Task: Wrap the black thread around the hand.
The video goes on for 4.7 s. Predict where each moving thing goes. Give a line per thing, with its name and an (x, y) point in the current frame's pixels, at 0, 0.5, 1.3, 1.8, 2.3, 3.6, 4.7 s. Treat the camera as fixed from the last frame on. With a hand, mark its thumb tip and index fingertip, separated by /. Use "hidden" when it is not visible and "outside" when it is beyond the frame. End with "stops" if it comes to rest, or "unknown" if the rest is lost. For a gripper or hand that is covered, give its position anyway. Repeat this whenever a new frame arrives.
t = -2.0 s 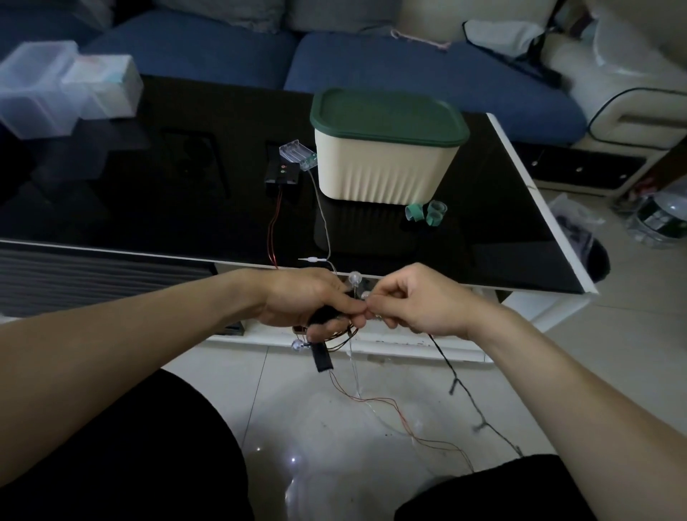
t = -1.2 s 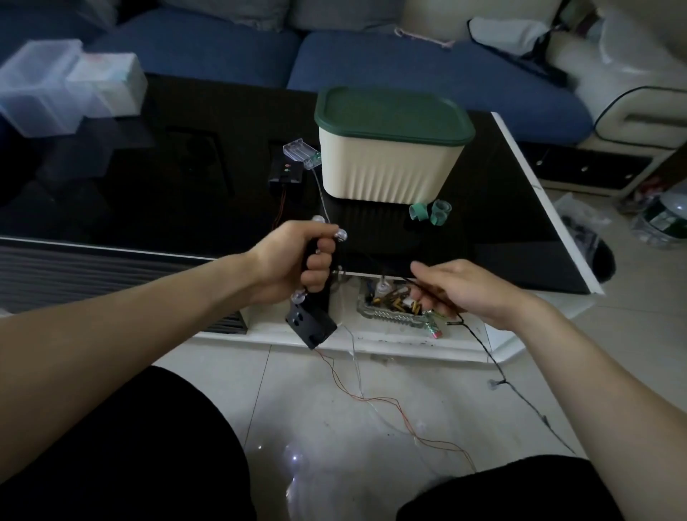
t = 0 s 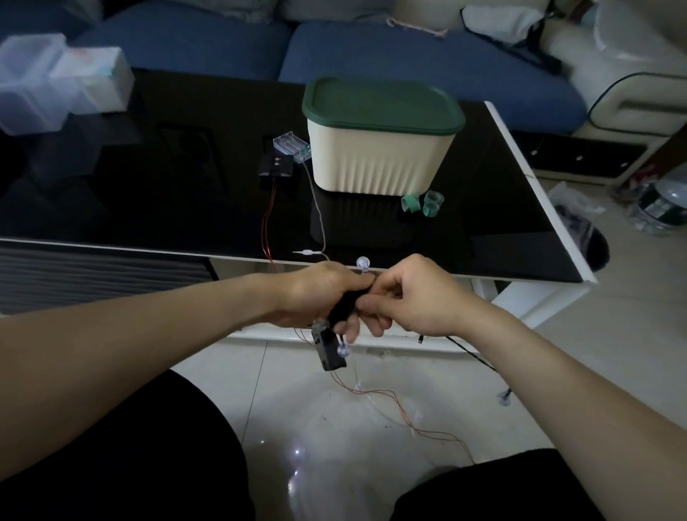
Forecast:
black string lights with clear bulbs and battery box: (343, 306) (352, 312) (305, 289) (298, 244) (315, 274) (330, 297) (320, 263)
left hand: (377, 274)/(383, 318) (371, 340)/(347, 340) (345, 268)/(313, 279) (308, 203)/(312, 224) (348, 258)/(345, 258) (354, 275)/(338, 291) (341, 227)/(343, 248)
right hand: (355, 298)/(374, 321) (375, 357)/(374, 329) (389, 236)/(379, 255) (355, 295)/(356, 318) (346, 290)/(347, 310) (360, 293)/(358, 268) (326, 292)/(334, 316)

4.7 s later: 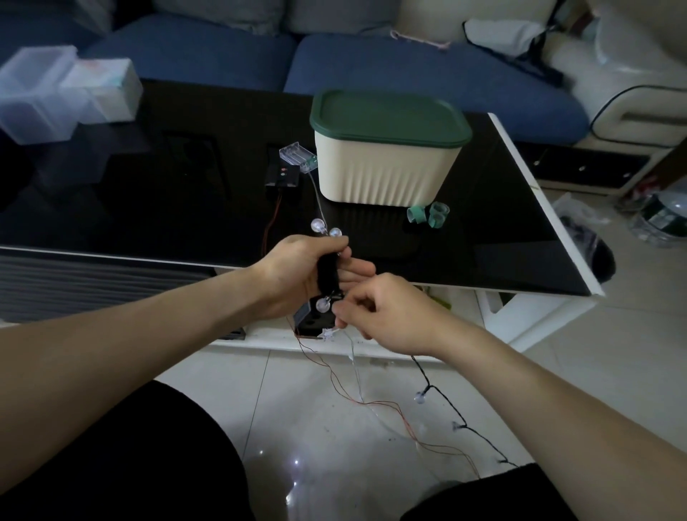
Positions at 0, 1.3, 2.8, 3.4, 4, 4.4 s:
black string lights with clear bulbs and battery box: (327, 275) (321, 300) (352, 282) (336, 318) (339, 307) (340, 301)
left hand: (348, 239)/(350, 261) (365, 276)/(339, 292) (369, 266)/(382, 273) (363, 299)/(365, 332) (369, 285)/(367, 320) (356, 270)/(337, 283)
right hand: (333, 305)/(341, 329) (374, 290)/(383, 301) (345, 294)/(352, 327) (357, 313)/(372, 311) (361, 298)/(369, 297) (391, 278)/(399, 290)

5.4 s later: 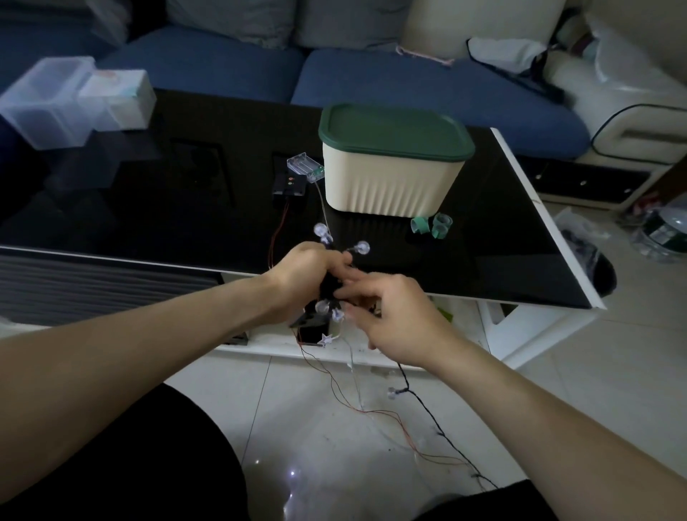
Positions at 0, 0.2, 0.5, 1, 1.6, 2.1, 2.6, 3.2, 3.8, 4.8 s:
black string lights with clear bulbs and battery box: (330, 287) (335, 301) (329, 324) (338, 311) (325, 322) (322, 308) (328, 317) (312, 275) (285, 241) (329, 306)
left hand: (341, 278)/(353, 275) (351, 281)/(364, 298) (364, 291)/(357, 337) (357, 306)/(341, 329) (355, 305)/(344, 327) (348, 281)/(346, 304) (353, 298)/(355, 319) (329, 244)/(329, 255) (272, 207)/(294, 211) (359, 280)/(351, 321)
right hand: (345, 304)/(332, 292) (352, 308)/(342, 292) (343, 317)/(361, 314) (349, 321)/(360, 330) (359, 314)/(352, 294) (348, 287)/(357, 282) (351, 303)/(337, 280) (354, 284)/(353, 306) (367, 296)/(364, 314) (353, 290)/(366, 312)

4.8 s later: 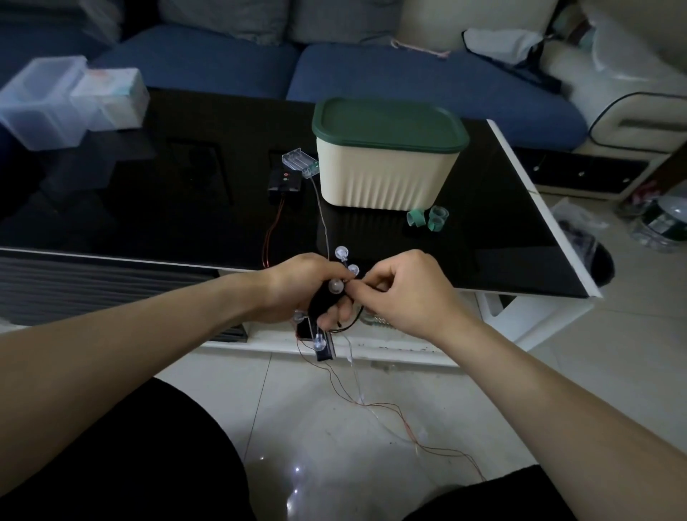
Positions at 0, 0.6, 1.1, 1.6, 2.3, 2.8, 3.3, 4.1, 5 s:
black string lights with clear bulbs and battery box: (324, 300) (319, 304) (324, 295) (308, 260) (290, 236) (326, 268) (335, 288) (334, 301) (337, 311)
left hand: (354, 274)/(346, 314) (355, 272)/(340, 298) (359, 279)/(347, 296) (320, 221)/(319, 238) (291, 207)/(293, 215) (354, 243)/(354, 249) (357, 260)/(364, 275) (362, 277)/(363, 302) (371, 277)/(369, 306)
right hand: (348, 283)/(362, 305) (348, 309)/(362, 306) (348, 298)/(360, 292) (390, 274)/(386, 286) (368, 280)/(373, 307) (335, 310)/(339, 333) (352, 302)/(352, 324) (357, 310)/(368, 307) (374, 299)/(376, 311)

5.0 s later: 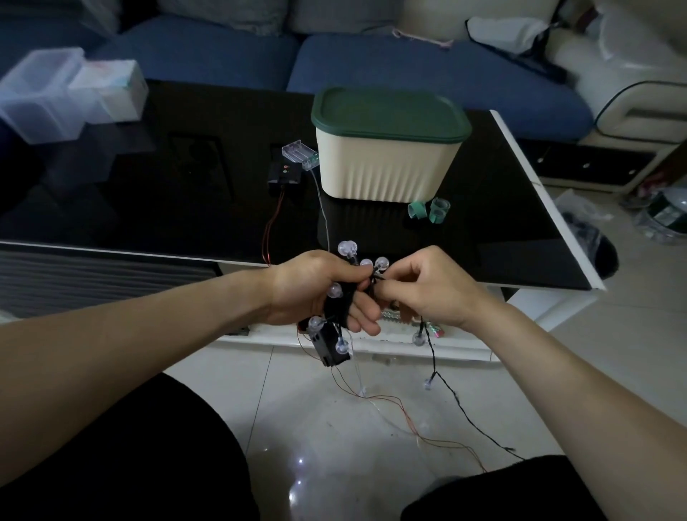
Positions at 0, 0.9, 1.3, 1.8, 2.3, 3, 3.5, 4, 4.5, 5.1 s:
black string lights with clear bulbs and battery box: (337, 303) (318, 276) (312, 252) (336, 295) (340, 306) (332, 295) (330, 288) (329, 288) (297, 240) (321, 306)
left hand: (370, 269)/(369, 298) (347, 247)/(333, 260) (323, 211)/(322, 231) (367, 262)/(365, 292) (390, 306)/(368, 322) (368, 275)/(365, 299) (355, 266)/(345, 275) (366, 257)/(355, 277) (310, 203)/(310, 221) (369, 285)/(370, 314)
right hand: (374, 292)/(376, 303) (398, 267)/(413, 293) (385, 287)/(390, 307) (360, 298)/(347, 298) (361, 291)/(380, 283) (363, 292)/(368, 305) (359, 284)/(370, 280) (364, 291)/(365, 298) (381, 273)/(388, 314) (343, 304)/(347, 321)

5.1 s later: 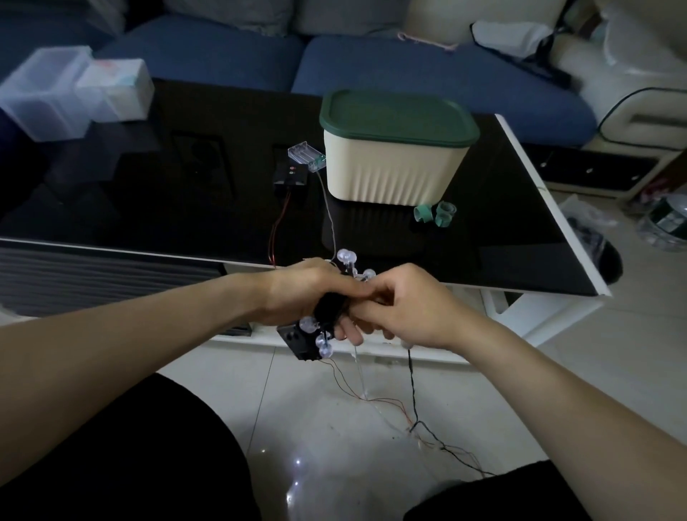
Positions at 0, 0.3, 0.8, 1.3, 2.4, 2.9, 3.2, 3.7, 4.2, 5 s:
black string lights with clear bulbs and battery box: (330, 308) (334, 317) (318, 259) (338, 284) (331, 288) (319, 270) (340, 281) (340, 310) (321, 279) (337, 273)
left hand: (378, 288)/(378, 318) (378, 315)/(347, 337) (337, 221)/(335, 238) (359, 276)/(367, 269) (359, 268)/(369, 277) (341, 247)/(349, 248) (362, 257)/(374, 265) (373, 291)/(383, 320) (357, 247)/(341, 263) (362, 250)/(374, 266)
right hand: (352, 307)/(355, 324) (357, 304)/(378, 297) (384, 286)/(390, 315) (343, 325)/(352, 347) (364, 302)/(375, 304) (391, 302)/(412, 306) (362, 302)/(368, 304) (356, 307)/(384, 283) (385, 281)/(393, 287) (355, 302)/(359, 325)

